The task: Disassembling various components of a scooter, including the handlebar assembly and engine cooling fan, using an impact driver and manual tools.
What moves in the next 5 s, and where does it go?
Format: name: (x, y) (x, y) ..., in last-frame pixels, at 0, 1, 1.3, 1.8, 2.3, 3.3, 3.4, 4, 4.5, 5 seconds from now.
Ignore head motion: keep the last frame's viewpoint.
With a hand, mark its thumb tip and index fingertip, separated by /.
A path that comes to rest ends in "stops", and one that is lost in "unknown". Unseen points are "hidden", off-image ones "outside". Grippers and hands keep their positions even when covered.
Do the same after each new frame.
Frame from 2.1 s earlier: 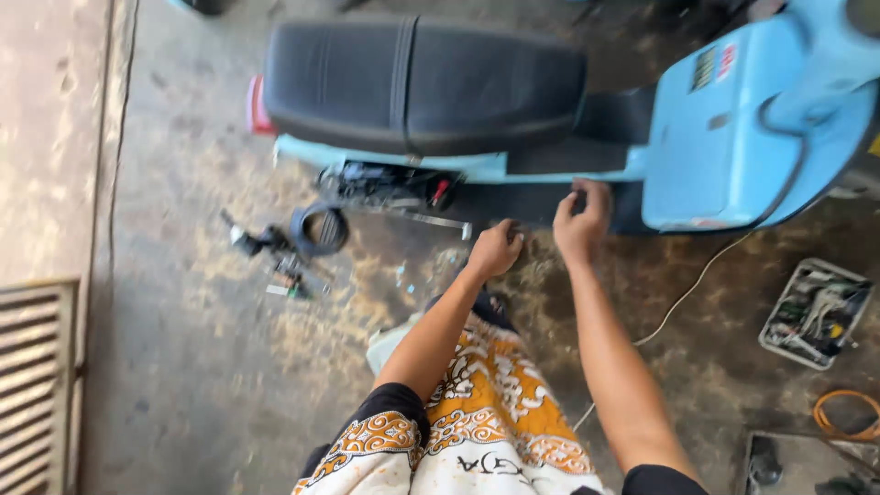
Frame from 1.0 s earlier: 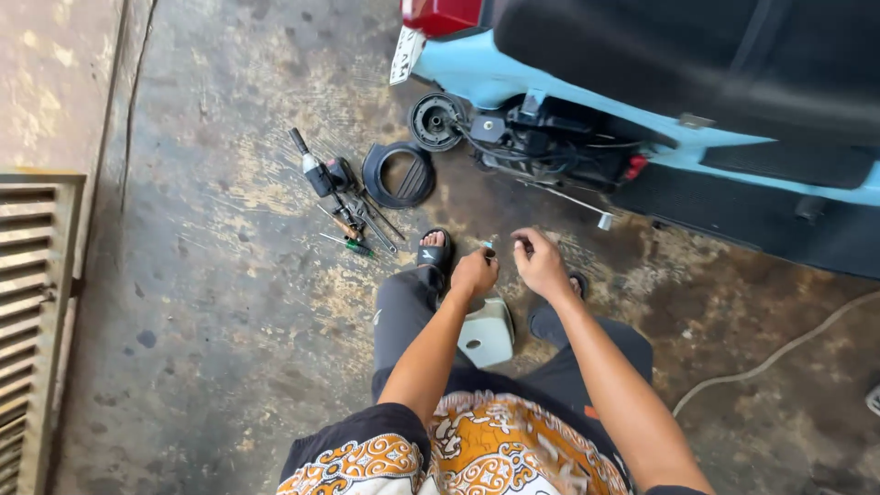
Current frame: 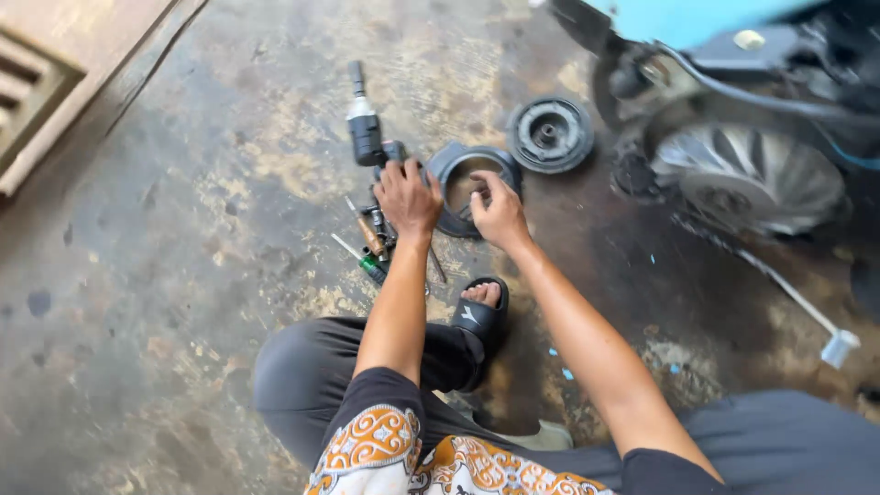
cordless impact driver: (366, 138) (475, 127) (733, 376) (804, 475) (853, 453) outside outside (862, 381) (852, 376) (858, 373)
dark deep impact socket: (357, 78) (434, 15) (582, 147) (631, 222) (692, 204) (739, 228) (738, 228) (720, 230) stops
left hand: (428, 175)/(415, 164) (445, 111)/(396, 95) (569, 196)/(518, 193) (651, 209)/(609, 223) (703, 199)/(673, 208) (733, 238)/(719, 251) (732, 238)/(720, 250) (729, 189)/(672, 196) (719, 156)/(683, 179) (715, 152)/(683, 175)
right hand: (474, 196)/(470, 175) (478, 201)/(501, 156) (530, 233)/(555, 201) (592, 283)/(600, 285) (631, 289)/(653, 285) (622, 288)/(637, 275) (623, 288)/(638, 276) (618, 279)/(631, 269) (616, 279)/(629, 270) (623, 281)/(637, 274)

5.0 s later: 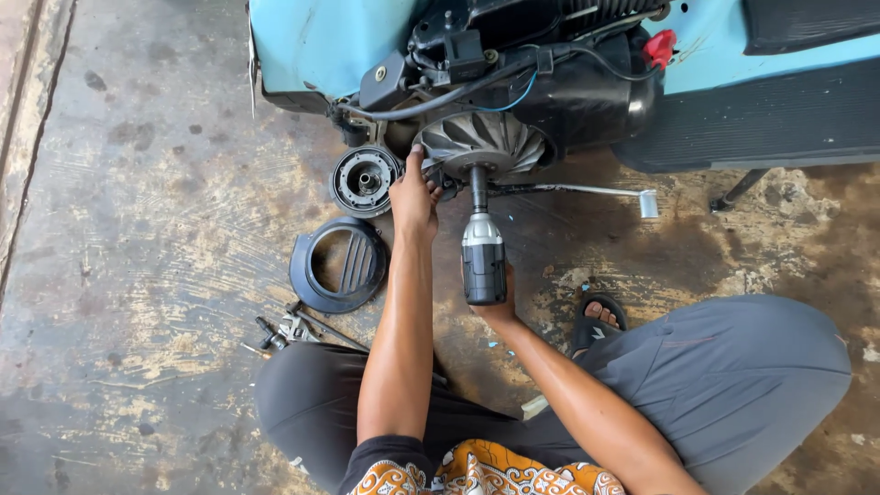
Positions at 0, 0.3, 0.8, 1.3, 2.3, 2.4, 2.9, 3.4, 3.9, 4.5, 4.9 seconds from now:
cordless impact driver: (483, 261) (486, 261) (487, 260) (490, 262) (495, 285) (494, 284) (497, 271) (494, 292) stops
dark deep impact socket: (478, 188) (482, 188) (482, 187) (485, 188) (470, 222) (464, 227) (448, 248) hidden hidden (456, 264) (453, 265)
left hand: (420, 143)/(429, 167) (429, 142)/(432, 165) (427, 144)/(432, 173) (429, 143)/(435, 170) (452, 187)/(455, 196) (447, 200)/(447, 207) (440, 227)/(431, 238) (454, 244)/(459, 262) (448, 235)/(448, 249) (447, 236)/(455, 256) (444, 236)/(449, 261)
right hand: (457, 266)/(461, 254) (459, 265)/(463, 255) (466, 265)/(472, 257) (498, 253)/(483, 260) (481, 300)/(483, 283) (487, 304)/(488, 289) (497, 294)/(506, 269) (502, 310)/(503, 294) (508, 312)/(500, 294) stops

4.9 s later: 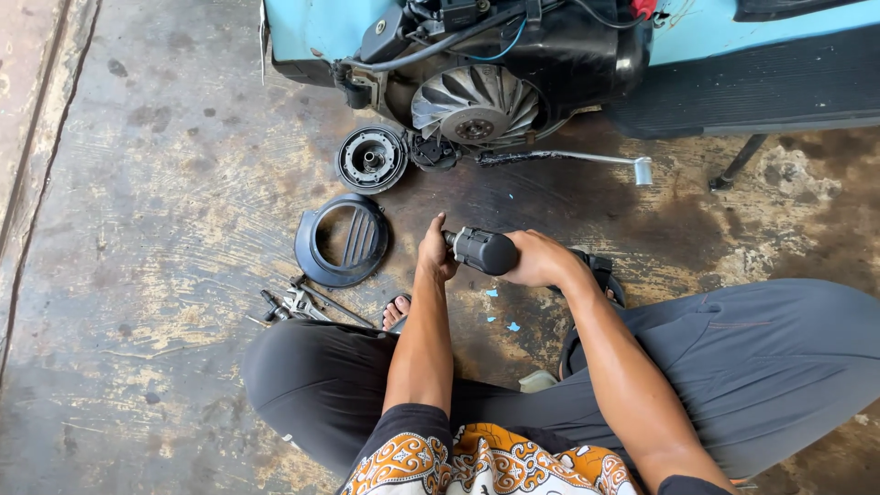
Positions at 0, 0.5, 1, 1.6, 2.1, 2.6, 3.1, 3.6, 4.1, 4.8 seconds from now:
cordless impact driver: (485, 250) (480, 254) (475, 256) (497, 227) (529, 244) (537, 257) stops
dark deep impact socket: (448, 238) (446, 242) (448, 242) (451, 243) (453, 246) (470, 246) (473, 245) (473, 234) (477, 228) hidden
left hand: (441, 213)/(445, 237) (438, 218)/(443, 237) (449, 221)/(456, 231) (436, 218)/(448, 226) (436, 231)/(451, 234) (454, 225)/(461, 232) (455, 226)/(459, 234) (459, 224)/(464, 232) (462, 226)/(465, 234) (452, 274)/(442, 277)
right hand: (502, 274)/(495, 261) (502, 276)/(494, 263) (501, 279)/(496, 267) (483, 258)/(503, 238) (514, 251)/(518, 243) (513, 267)/(546, 255) (469, 273)/(492, 279) (483, 233)/(486, 230) (487, 223)/(489, 219) (474, 268)/(479, 259)

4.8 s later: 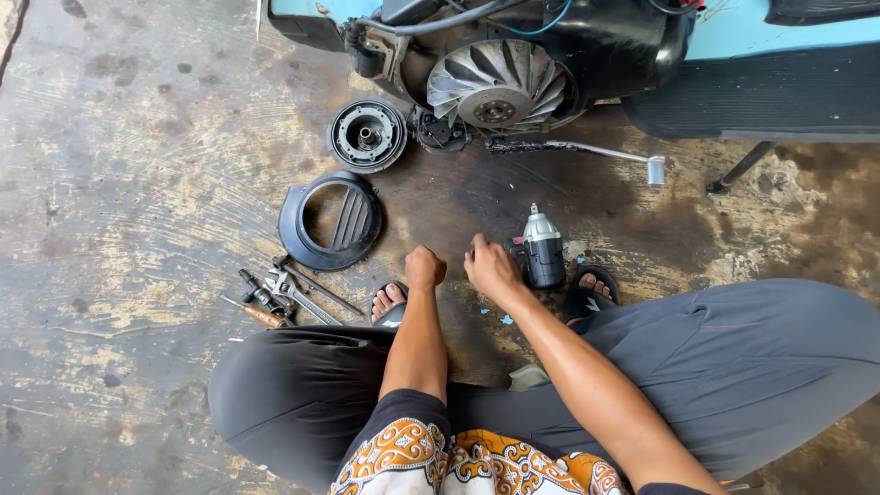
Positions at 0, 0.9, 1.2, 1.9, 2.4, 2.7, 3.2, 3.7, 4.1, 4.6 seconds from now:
small metal nut: hidden hidden (421, 243) (428, 254) (432, 261) stops
flywheel puller bolt with side handle: hidden hidden hidden (290, 294) (290, 294) (290, 294) (301, 287) (347, 227) (479, 203) (516, 214)
silver threaded puller collar: hidden hidden hidden hidden hidden hidden (292, 280) (317, 187) (455, 149) (505, 165)
left hand: (441, 261)/(430, 264) (422, 257)/(424, 258) (434, 258)/(425, 251) (338, 304)/(333, 303) (281, 298)/(279, 304) (295, 291)/(282, 303) (305, 286)/(297, 290) (337, 199)/(321, 197) (482, 141)/(471, 125) (517, 161)/(512, 138)
right hand: (467, 257)/(472, 248) (475, 276)/(479, 258) (471, 269)/(477, 252) (409, 266)/(407, 256) (401, 262)/(394, 254) (363, 286)/(352, 277) (335, 295)/(333, 283) (350, 245)/(342, 206) (485, 214)/(479, 195) (518, 214)/(513, 201)

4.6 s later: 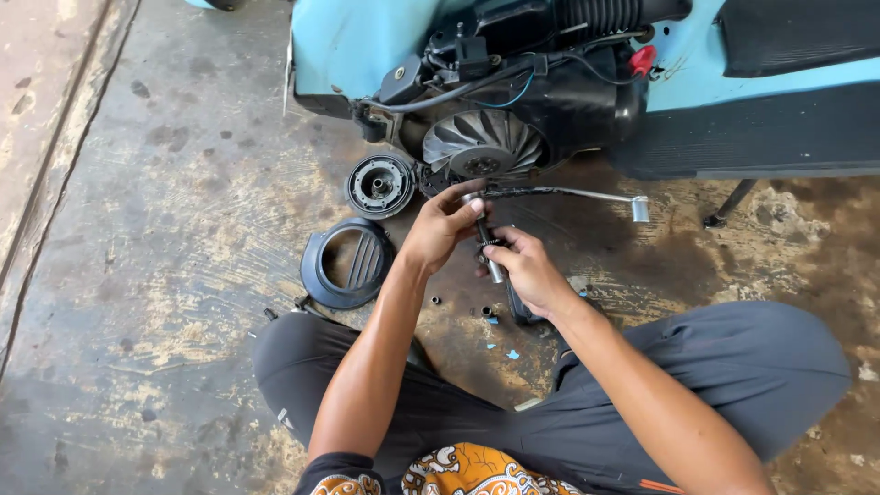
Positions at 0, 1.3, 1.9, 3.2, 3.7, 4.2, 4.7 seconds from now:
flywheel puller bolt with side handle: (488, 247) (489, 232) (482, 229) (480, 229) (474, 228) (479, 233) (476, 235)
silver threaded puller collar: (473, 205) (462, 188) (448, 186) stops
left hand: (481, 202)/(480, 182) (467, 191)/(466, 171) (453, 189)/(449, 168) stops
right hand: (486, 247)/(483, 236) (515, 222)/(515, 214) (508, 231)/(492, 240) (504, 228)/(479, 252) (489, 241)/(481, 244) (506, 230)/(495, 236) (491, 248)/(482, 249)

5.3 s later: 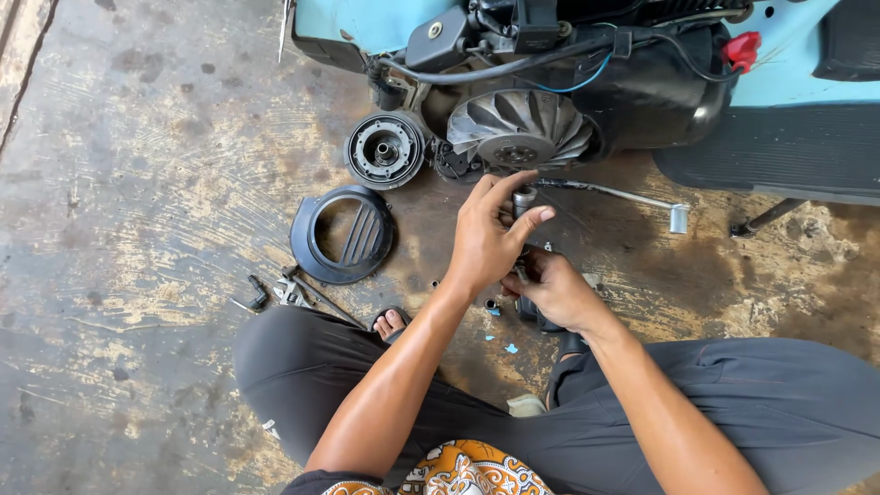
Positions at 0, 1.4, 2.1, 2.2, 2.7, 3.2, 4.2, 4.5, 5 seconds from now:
flywheel puller bolt with side handle: (523, 258) (566, 253) stops
silver threaded puller collar: (524, 201) (508, 174) (509, 165) stops
left hand: (552, 213)/(533, 173) (513, 177)/(499, 175) (508, 171)/(501, 173) (509, 171)/(500, 173) (519, 170)/(499, 173) (511, 168)/(498, 173) (509, 168)/(510, 176) (521, 173)/(504, 180) (513, 166)/(504, 176)
right hand: (504, 281)/(508, 272) (554, 231)/(541, 228) (553, 234)/(540, 233) stops

